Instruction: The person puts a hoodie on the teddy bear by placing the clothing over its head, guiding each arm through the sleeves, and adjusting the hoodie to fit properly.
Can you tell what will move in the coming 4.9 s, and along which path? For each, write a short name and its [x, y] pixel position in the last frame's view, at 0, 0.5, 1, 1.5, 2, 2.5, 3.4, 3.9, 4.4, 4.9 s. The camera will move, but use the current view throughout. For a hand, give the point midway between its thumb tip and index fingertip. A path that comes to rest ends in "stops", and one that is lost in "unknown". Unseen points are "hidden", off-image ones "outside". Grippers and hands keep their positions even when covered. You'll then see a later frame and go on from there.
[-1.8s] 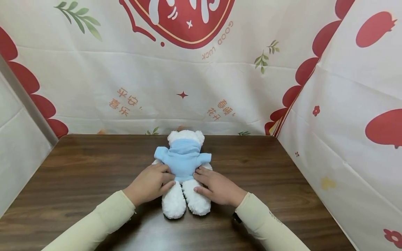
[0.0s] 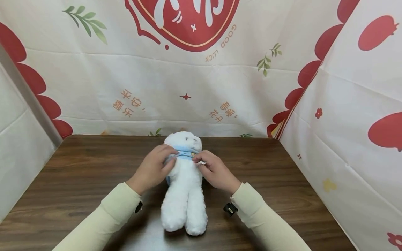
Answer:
white teddy bear: [185, 178] [176, 179] [174, 182] [176, 182] [175, 182] [175, 183] [181, 173] stops
light blue toy hoodie: [183, 153] [173, 155] [173, 158] [174, 159] [174, 159] [173, 160] [179, 152] [178, 154] [180, 164] [180, 161]
left hand: [182, 157] [165, 165] [171, 170] [173, 173] [173, 178] [173, 180] [181, 166] [181, 169] [178, 177] [173, 171]
right hand: [203, 163] [207, 165] [195, 171] [196, 170] [194, 173] [192, 173] [197, 164] [196, 164] [201, 171] [202, 170]

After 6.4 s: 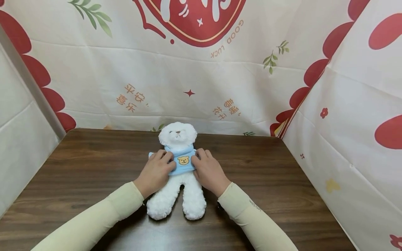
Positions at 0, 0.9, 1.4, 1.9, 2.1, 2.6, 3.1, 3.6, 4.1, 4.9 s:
white teddy bear: [180, 172] [181, 172] [180, 172] [181, 173] [181, 173] [183, 173] [187, 175] stops
light blue toy hoodie: [180, 161] [183, 161] [182, 162] [183, 162] [183, 162] [184, 161] [185, 165] [186, 165] [188, 165] [190, 164]
left hand: [176, 167] [174, 165] [176, 167] [174, 168] [174, 169] [175, 168] [181, 173] [182, 172] [184, 171] [197, 171]

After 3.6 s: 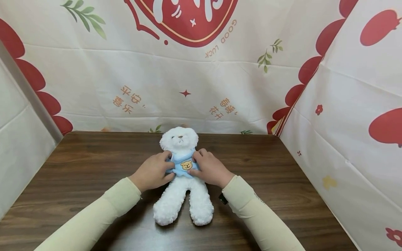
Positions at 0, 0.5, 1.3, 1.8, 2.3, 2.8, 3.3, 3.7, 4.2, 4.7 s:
left hand: [179, 172] [181, 171] [194, 171] [197, 172] [196, 169] [194, 168] [196, 167] [197, 167] [195, 168] [198, 169]
right hand: [198, 168] [201, 168] [204, 165] [208, 170] [206, 172] [203, 170] [206, 167] [204, 171] [199, 179] [204, 169]

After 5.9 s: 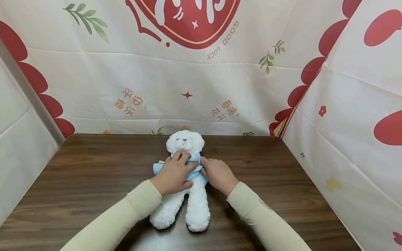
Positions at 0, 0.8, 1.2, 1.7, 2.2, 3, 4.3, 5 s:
right hand: [208, 169] [209, 169] [209, 171] [208, 171] [224, 169] [220, 169] stops

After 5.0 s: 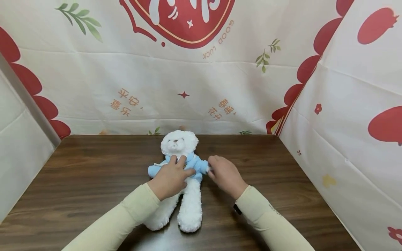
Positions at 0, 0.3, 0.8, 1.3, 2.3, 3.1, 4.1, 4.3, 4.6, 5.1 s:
white teddy bear: [179, 180] [179, 180] [180, 182] [175, 186] [173, 190] [174, 190] stops
light blue toy hoodie: [182, 168] [182, 168] [181, 172] [175, 174] [170, 178] stops
left hand: [197, 177] [197, 178] [189, 163] [184, 159] [165, 186] [166, 183] [165, 179] [167, 179] [163, 178] [152, 182]
right hand: [216, 170] [220, 168] [200, 170] [192, 168] [179, 182] [182, 182] [183, 181] [184, 182] stops

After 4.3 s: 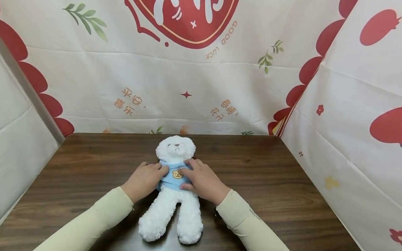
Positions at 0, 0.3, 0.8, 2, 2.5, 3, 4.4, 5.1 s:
light blue toy hoodie: [174, 175] [175, 175] [173, 175] [176, 174] [176, 174] [175, 174] [182, 173] [178, 173]
left hand: [169, 177] [165, 177] [154, 181] [135, 158] [159, 175] [159, 172] unknown
right hand: [185, 180] [188, 179] [188, 179] [194, 182] [192, 182] [191, 183] [197, 171] [203, 172]

